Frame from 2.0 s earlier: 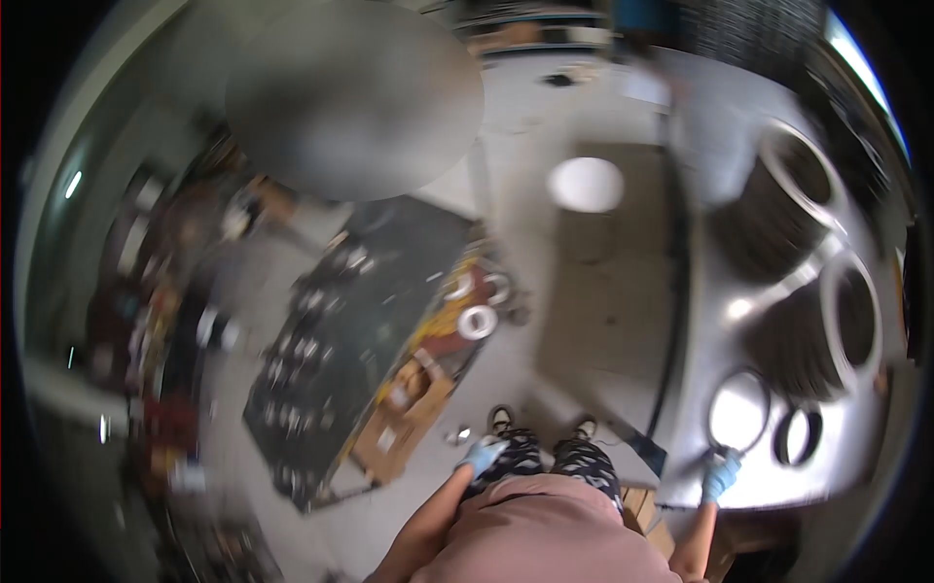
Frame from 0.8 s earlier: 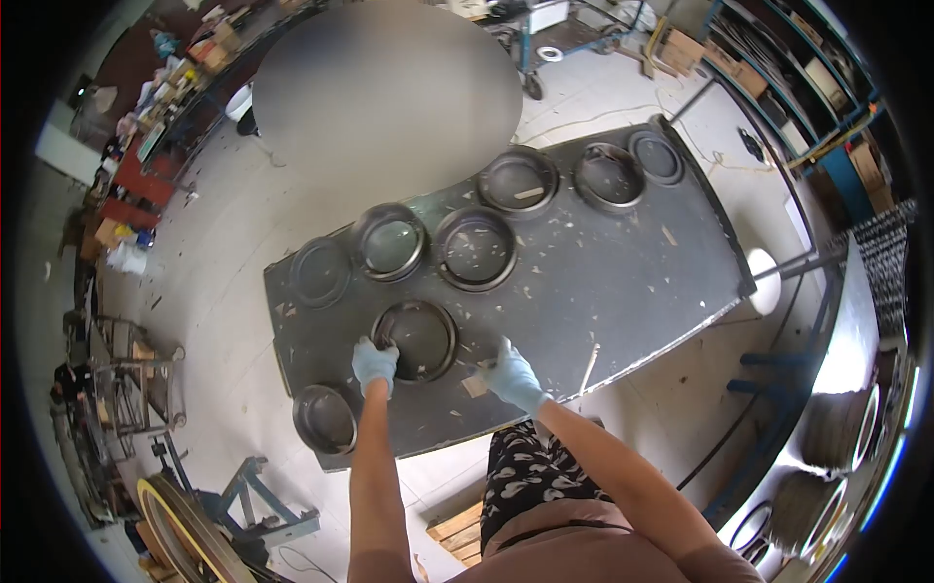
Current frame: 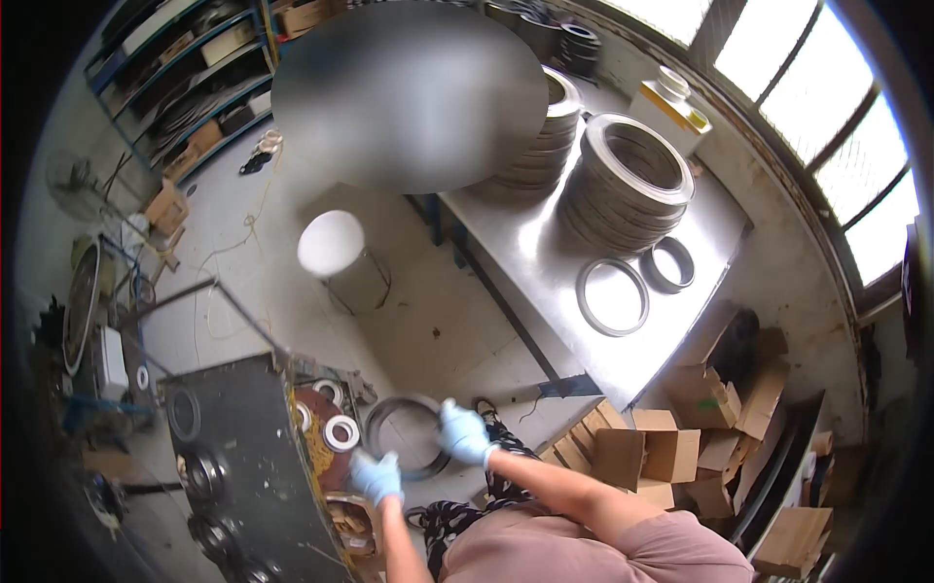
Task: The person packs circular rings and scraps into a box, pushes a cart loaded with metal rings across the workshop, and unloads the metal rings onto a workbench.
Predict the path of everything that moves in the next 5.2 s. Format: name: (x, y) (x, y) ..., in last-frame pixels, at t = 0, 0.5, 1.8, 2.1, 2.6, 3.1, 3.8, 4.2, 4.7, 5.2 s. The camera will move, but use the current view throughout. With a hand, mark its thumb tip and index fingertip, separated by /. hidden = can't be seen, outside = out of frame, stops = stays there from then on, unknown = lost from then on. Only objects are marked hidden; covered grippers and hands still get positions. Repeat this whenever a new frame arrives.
dark metal ring: (407, 437) (542, 262) (543, 237) stops
dark metal ring: hidden hidden (222, 498) (263, 509) (406, 446) (644, 377) (668, 318) stops
dark metal ring: (209, 536) (209, 536) (209, 536) (209, 536) (209, 536) (209, 536) (209, 536) (209, 536) (207, 536) (245, 510)
left hand: (394, 455)/(363, 452) (521, 268)/(506, 262) (241, 499)/(231, 499) (263, 519)/(251, 527) (382, 449)/(361, 434) (633, 353)/(633, 334) (515, 399)/(508, 379) (310, 483)/(298, 479) (208, 518)/(205, 527) (247, 515)/(230, 515)
right hand: (443, 427)/(451, 414) (564, 278)/(579, 276) (258, 481)/(262, 458) (257, 486)/(252, 473) (435, 433)/(441, 418) (663, 386)/(672, 386) (679, 342)/(679, 349) (395, 386)/(392, 376) (261, 497)/(260, 491) (243, 498)/(241, 471)

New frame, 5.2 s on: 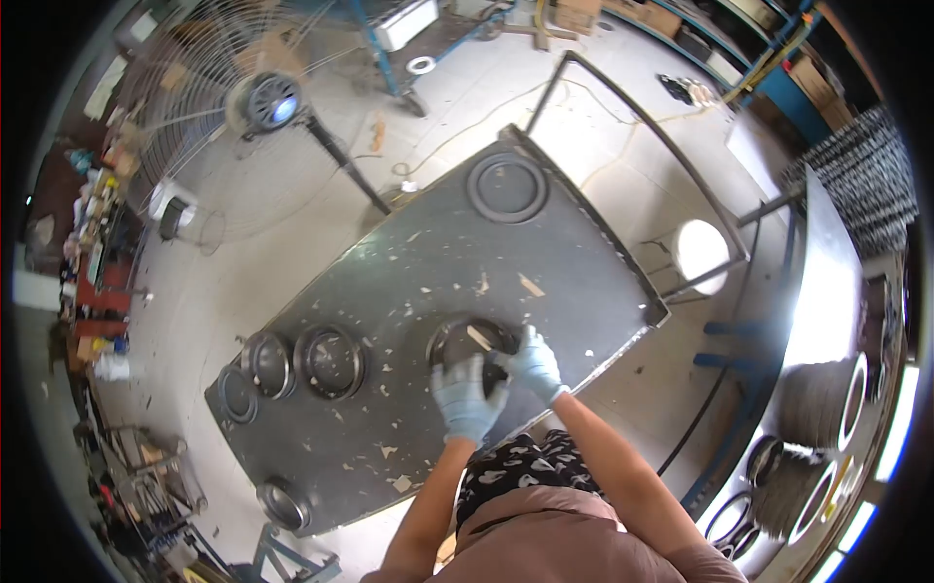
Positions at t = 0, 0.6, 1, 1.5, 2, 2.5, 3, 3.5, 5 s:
dark metal ring: (473, 357) (554, 404) (696, 495) (729, 574) (728, 574) (743, 564) stops
dark metal ring: (330, 361) (330, 361) (330, 361) (330, 361) (330, 361) (330, 361) (330, 361) (332, 360) (588, 510)
left hand: (491, 383)/(468, 357) (557, 418)/(528, 388) (698, 482)/(707, 462) (753, 559)/(754, 549) (753, 570)/(754, 554) (726, 552)/(729, 543) (622, 513)/(619, 506) (376, 434)/(345, 402) (581, 512)/(585, 487)
right hand: (497, 355)/(524, 332) (601, 416)/(604, 409) (709, 524)/(716, 522) outside outside outside (738, 524)/(750, 516) (480, 553)/(477, 542) (616, 540)/(625, 538)

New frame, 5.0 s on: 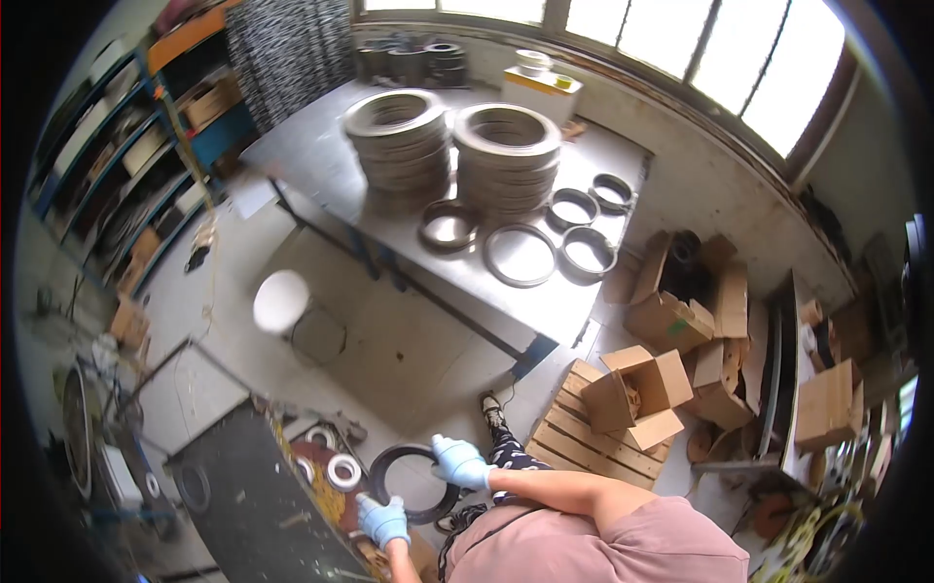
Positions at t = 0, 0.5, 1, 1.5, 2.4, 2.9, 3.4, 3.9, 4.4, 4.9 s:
dark metal ring: (413, 484) (569, 279) (589, 221) stops
dark metal ring: hidden hidden hidden hidden outside outside (378, 559) (491, 323) (522, 252) (488, 233)
left hand: (397, 499)/(364, 497) (544, 281)/(523, 263) (572, 217)/(556, 200) (475, 320)/(453, 313) outside outside (370, 573)/(345, 582) (471, 320)/(449, 304) (503, 253)/(480, 236) (470, 230)/(446, 216)
right hand: (437, 463)/(442, 448) (587, 291)/(601, 286) (604, 229)/(611, 230) (545, 265)/(547, 253) outside outside (373, 537)/(369, 527) (521, 315)/(534, 308) (542, 256)/(553, 253) (512, 228)/(520, 224)

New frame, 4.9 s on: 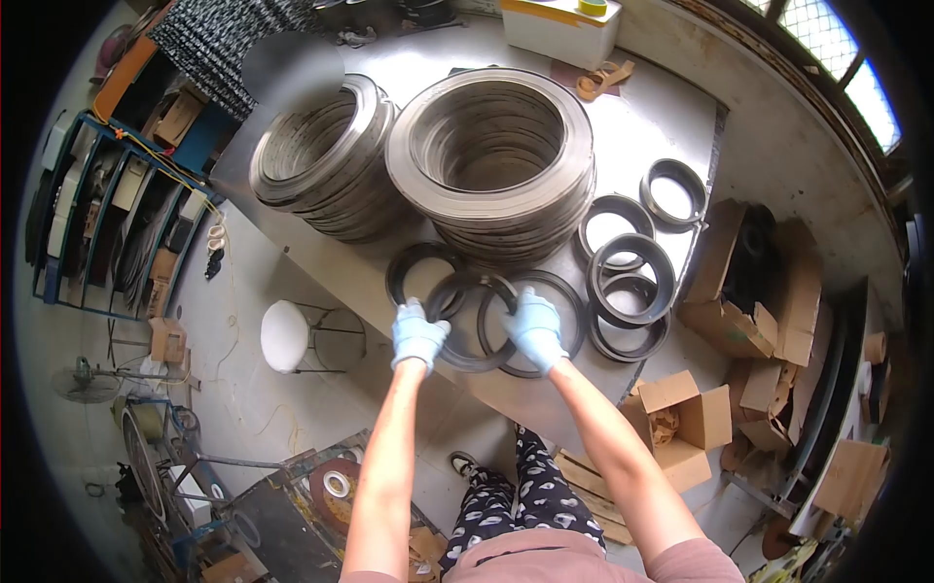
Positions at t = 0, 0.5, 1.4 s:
dark metal ring: (474, 319) (437, 323) (571, 414)
left hand: (444, 323)/(411, 298) (410, 321)/(389, 305) (468, 463)/(450, 447)
right hand: (508, 315)/(523, 302) (475, 320)/(492, 311) (611, 416)/(629, 401)

